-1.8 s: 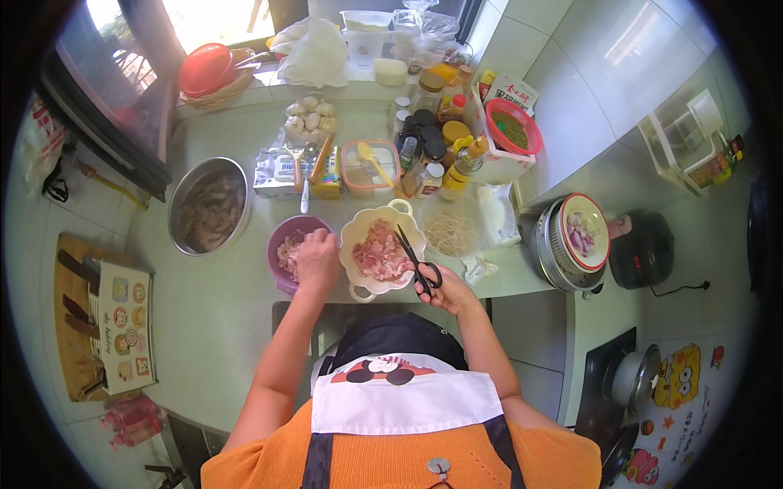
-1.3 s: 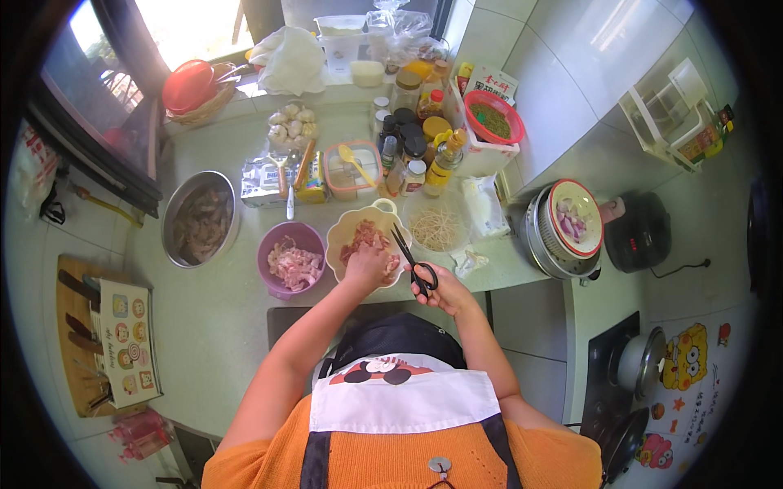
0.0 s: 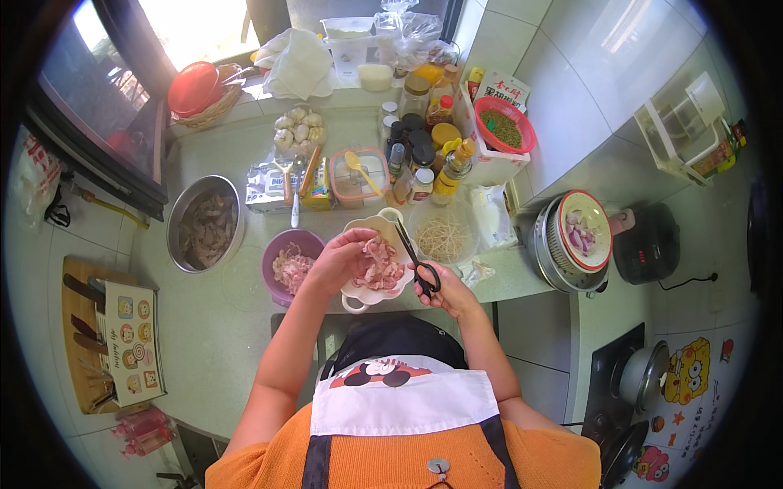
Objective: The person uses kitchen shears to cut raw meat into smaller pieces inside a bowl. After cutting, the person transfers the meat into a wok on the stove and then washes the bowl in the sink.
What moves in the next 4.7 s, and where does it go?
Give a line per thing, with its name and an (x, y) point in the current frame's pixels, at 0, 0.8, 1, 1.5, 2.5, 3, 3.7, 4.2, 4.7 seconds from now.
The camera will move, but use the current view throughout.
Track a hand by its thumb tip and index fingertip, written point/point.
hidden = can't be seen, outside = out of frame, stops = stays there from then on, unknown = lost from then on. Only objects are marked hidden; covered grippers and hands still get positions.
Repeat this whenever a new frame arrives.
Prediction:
black kitchen shears: (416, 262) (417, 262) (417, 262) (405, 262) (392, 278) (390, 272) (393, 266) (400, 277) (395, 271)
left hand: (365, 245)/(373, 237) (395, 267)/(390, 261) (384, 261)/(380, 265) (362, 251)/(365, 254) (361, 245)/(359, 246) (359, 246)/(358, 246) (363, 247)/(360, 247) (370, 241)/(366, 241) (368, 243)/(366, 242)

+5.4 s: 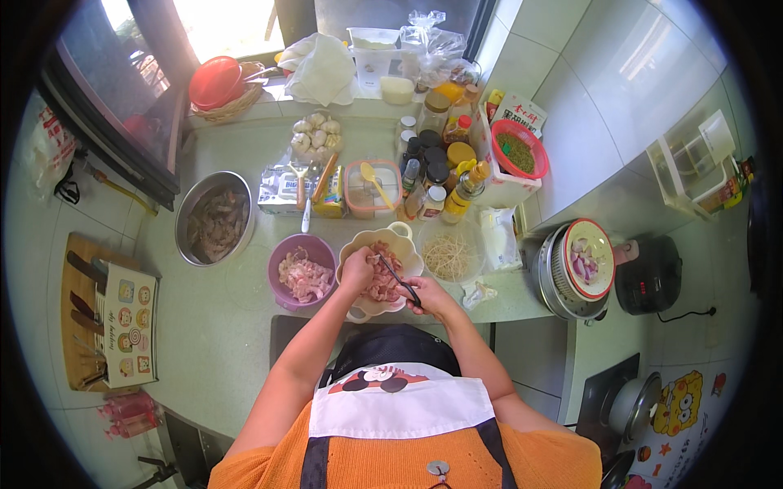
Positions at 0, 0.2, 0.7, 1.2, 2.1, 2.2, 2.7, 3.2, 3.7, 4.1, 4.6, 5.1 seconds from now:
black kitchen shears: (401, 282) (408, 278) (403, 278) (404, 281) (420, 276) (419, 275) (408, 289) (403, 289) (403, 285) (409, 285) (408, 285) (417, 287)
piece of raw meat: hidden hidden hidden hidden (388, 267) (386, 265) (372, 261) (373, 260) (374, 257) (360, 255) (360, 253) (374, 253)
left hand: (371, 258)/(371, 257) (373, 263)/(375, 258) (308, 260)/(305, 258) (328, 268)/(326, 264) (391, 270)/(386, 269) (388, 267)/(386, 267) (372, 259)/(368, 259) (373, 259)/(371, 261) (374, 253)/(369, 259) (355, 251)/(358, 253) (354, 247)/(358, 247) (372, 253)/(375, 251)
right hand: (396, 286)/(397, 291) (402, 282)/(404, 287) (401, 281)/(402, 290) (409, 283)/(406, 290) (423, 280)/(415, 283) (422, 279)/(414, 283) (409, 297)/(409, 298) (404, 293)/(403, 299) (402, 290)/(402, 295) (403, 286)/(405, 291) (406, 291)/(407, 294) (414, 292)/(414, 295)

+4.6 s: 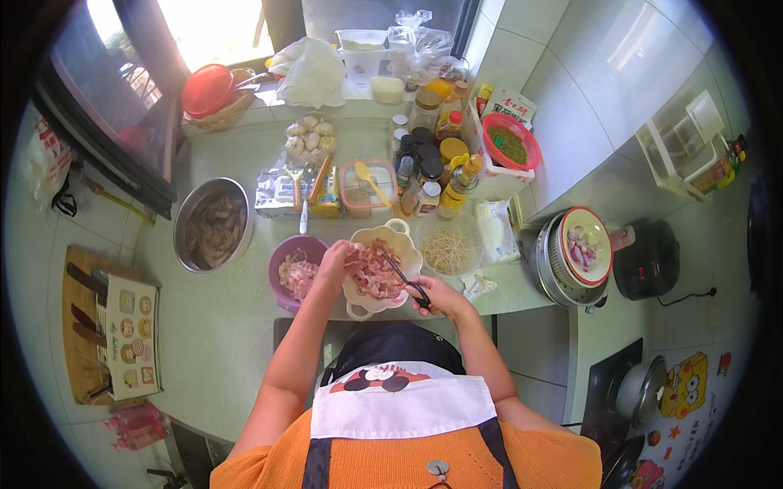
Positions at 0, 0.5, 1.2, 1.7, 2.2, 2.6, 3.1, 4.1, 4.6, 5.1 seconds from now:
piece of raw meat: (358, 252) (373, 252) (367, 259) (368, 259) (375, 253) (376, 253) (378, 255) (375, 261) hidden hidden
left hand: (352, 246)/(356, 246) (371, 251)/(373, 250) (361, 252)/(365, 251) (363, 251)/(365, 253) (372, 255)/(369, 252) (373, 252)/(371, 252) (377, 255)/(374, 252) (375, 261)/(371, 259) (305, 270)/(301, 261) (366, 266)/(363, 261)

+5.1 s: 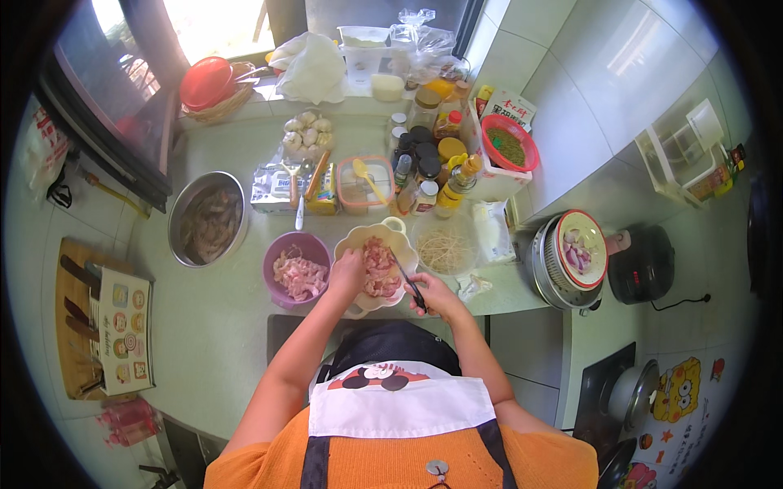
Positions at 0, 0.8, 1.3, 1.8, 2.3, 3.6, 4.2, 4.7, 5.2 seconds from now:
left hand: (361, 264)/(359, 259) (355, 248)/(359, 248) (330, 268)/(334, 265) (383, 295)/(379, 278) (363, 245)/(371, 247) (363, 257)/(365, 242) (379, 267)/(377, 257) (362, 234)/(366, 230) (359, 230)/(365, 226)
right hand: (404, 285)/(408, 283) (405, 283)/(404, 282) (405, 287)/(405, 285) (408, 288)/(410, 284) (409, 283)/(409, 280) (410, 285)/(411, 281) (409, 288)/(411, 284) (409, 295)/(410, 290) (409, 303)/(412, 283)

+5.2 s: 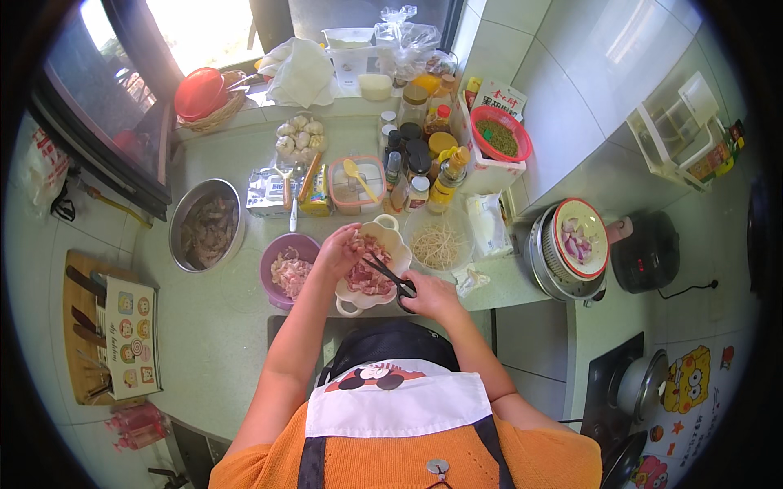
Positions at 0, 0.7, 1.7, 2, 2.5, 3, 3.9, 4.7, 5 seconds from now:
black kitchen shears: (394, 278) (397, 272) (406, 266) (407, 264) (405, 268) (402, 279) (400, 288) (397, 281) (400, 281)
strip of fatty raw meat: (358, 242) (368, 250) (375, 248) (365, 248) (353, 246) (351, 260) (365, 262) (362, 255) (365, 247)
left hand: (353, 229)/(359, 224) (367, 253)/(366, 249) (362, 256)/(365, 255) (345, 253)/(349, 256) (330, 249)/(329, 254) (344, 252)/(341, 256) (362, 261)/(357, 259) (358, 256)/(357, 256) (363, 247)/(365, 250)
right hand: (404, 300)/(407, 279) (404, 293)/(409, 274) (413, 289)/(417, 270) (416, 287)/(420, 269) (413, 289)/(417, 272) (416, 300)/(417, 283) (401, 294)/(402, 293) (404, 286)/(402, 288) (408, 283)/(403, 287)

